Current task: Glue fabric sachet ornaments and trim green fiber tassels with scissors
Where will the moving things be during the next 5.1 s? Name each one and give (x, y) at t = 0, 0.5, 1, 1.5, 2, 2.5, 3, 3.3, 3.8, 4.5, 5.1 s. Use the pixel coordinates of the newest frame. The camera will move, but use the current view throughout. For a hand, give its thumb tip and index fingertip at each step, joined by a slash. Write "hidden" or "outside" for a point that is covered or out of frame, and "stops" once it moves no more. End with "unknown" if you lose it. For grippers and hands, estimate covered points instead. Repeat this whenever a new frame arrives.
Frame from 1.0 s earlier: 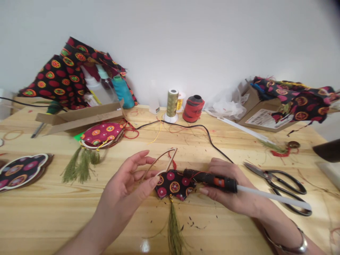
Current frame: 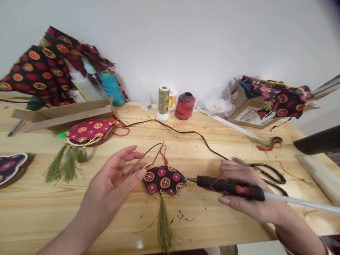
black hot glue gun: (232, 188) (224, 192) (225, 193) (226, 192) (226, 192) (226, 172) (182, 188) (175, 188) (177, 186) (176, 188) (183, 186)
fan-shaped wooden frame: (148, 160) (147, 160) (147, 160) (147, 160) (147, 159) (146, 158) (130, 150) (131, 150) (132, 150) stops
left hand: (143, 166)/(136, 149) (143, 167)/(137, 149) (143, 166)/(136, 149) (142, 167)/(137, 149) (143, 166)/(137, 149) (141, 165)/(135, 148) (123, 162)/(114, 143) (124, 164)/(116, 143) (125, 165)/(116, 145) (127, 164)/(119, 144) (128, 164)/(120, 145)
right hand: (219, 198)/(235, 200) (213, 201)/(224, 201) (213, 201)/(226, 202) unknown

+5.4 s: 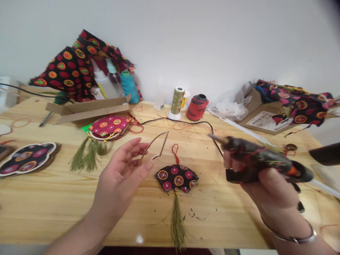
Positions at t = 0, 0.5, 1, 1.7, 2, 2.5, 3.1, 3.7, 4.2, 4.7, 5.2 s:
black hot glue gun: (258, 160) (272, 153) (227, 158) (214, 158) (217, 155) stops
fan-shaped wooden frame: (154, 149) (179, 177) stops
left hand: (151, 160)/(141, 140) (173, 185)/(172, 157) (173, 189)/(173, 158) (173, 185)/(172, 158) (172, 184)/(174, 157) (173, 185)/(174, 159) (173, 186)/(175, 158) (171, 184)/(171, 157) stops
right hand: (265, 170)/(241, 172) (280, 152)/(257, 164) (218, 161)/(222, 160) (231, 167)/(217, 153) (195, 192)/(195, 164) (187, 192)/(189, 171) (190, 189)/(191, 171) (189, 188)/(190, 172) stops

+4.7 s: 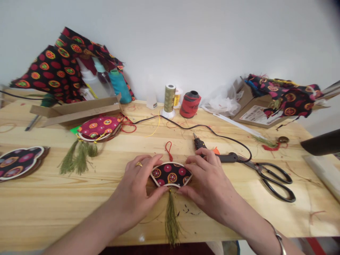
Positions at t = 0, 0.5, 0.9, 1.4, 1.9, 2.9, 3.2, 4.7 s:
black fan-shaped fabric sachet with green tassel: (171, 175) (171, 175) (171, 175) (172, 175) (171, 175) (171, 175) (171, 175) (170, 201)
fan-shaped wooden frame: (171, 175) (171, 174) (171, 175) (172, 175) (172, 175) (171, 175) (171, 175) (170, 202)
left hand: (163, 181)/(163, 155) (163, 181)/(163, 156) (161, 181)/(164, 157) (162, 181)/(167, 160) (161, 181)/(169, 165) (162, 181)/(168, 163) (162, 182)/(168, 164) (179, 182)/(185, 189)
right hand: (180, 186)/(182, 172) (180, 185)/(182, 171) (180, 185)/(182, 173) (181, 186)/(182, 173) (181, 185)/(182, 172) (178, 186)/(180, 171) (178, 183)/(179, 171) (184, 209)/(182, 186)

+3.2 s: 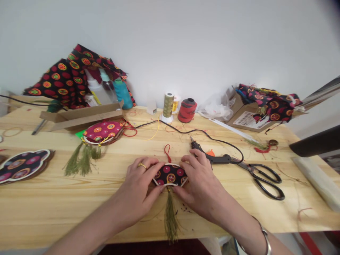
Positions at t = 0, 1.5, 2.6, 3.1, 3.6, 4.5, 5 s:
black fan-shaped fabric sachet with green tassel: (170, 176) (170, 198) (159, 180) (160, 179) stops
fan-shaped wooden frame: (170, 176) (170, 198) (159, 180) (160, 179) stops
left hand: (161, 182)/(167, 166) (177, 180)/(183, 187) (165, 167)/(169, 166) (168, 166)/(171, 165) (166, 167)/(171, 166) (164, 168)/(171, 168) (164, 167)/(171, 169)
right hand: (176, 183)/(177, 172) (182, 204)/(180, 184) (168, 206)/(175, 185) (168, 192)/(167, 189) (170, 189)/(166, 192) (173, 188)/(162, 189) (174, 187)/(163, 190)

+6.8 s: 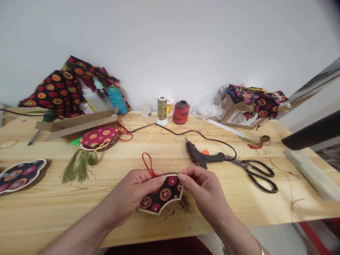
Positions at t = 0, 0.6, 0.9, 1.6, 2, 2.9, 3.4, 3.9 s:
black fan-shaped fabric sachet with green tassel: (163, 193) (164, 203) (164, 202) (169, 181) (168, 183) (164, 177) (136, 154) (105, 134)
fan-shaped wooden frame: (163, 193) (164, 203) (164, 202) (169, 181) (168, 183) (164, 177) (136, 154) (105, 134)
left hand: (170, 179)/(175, 182) (174, 189)/(177, 198) (176, 187)/(178, 198) (152, 174)/(158, 169) (155, 174)/(158, 171) (151, 176)/(153, 177) (123, 158)/(121, 159) (87, 144)/(88, 140)
right hand: (177, 174)/(179, 182) (176, 188)/(177, 192) (176, 188)/(181, 194) (181, 171)/(186, 179) (180, 172)/(185, 180) (178, 168)/(182, 175) (176, 168)/(171, 169) (176, 168)/(170, 175)

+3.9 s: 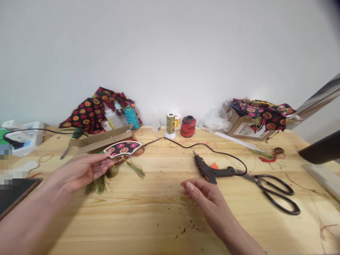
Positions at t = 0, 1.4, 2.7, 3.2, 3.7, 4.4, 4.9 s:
black hot glue gun: (209, 171) (208, 171) (221, 148) stops
black fan-shaped fabric sachet with green tassel: (122, 149) (113, 149) stops
fan-shaped wooden frame: (122, 149) (113, 149) stops
olive green thread spool: (171, 125) (171, 125) (171, 125) (171, 125) (171, 125) (169, 126) (178, 86)
right hand: (186, 183)/(181, 189) (227, 175)/(209, 166) (204, 184)/(195, 183) (182, 196)/(186, 207) (181, 162)/(191, 176) (169, 118)/(164, 112) (183, 76)/(177, 62)

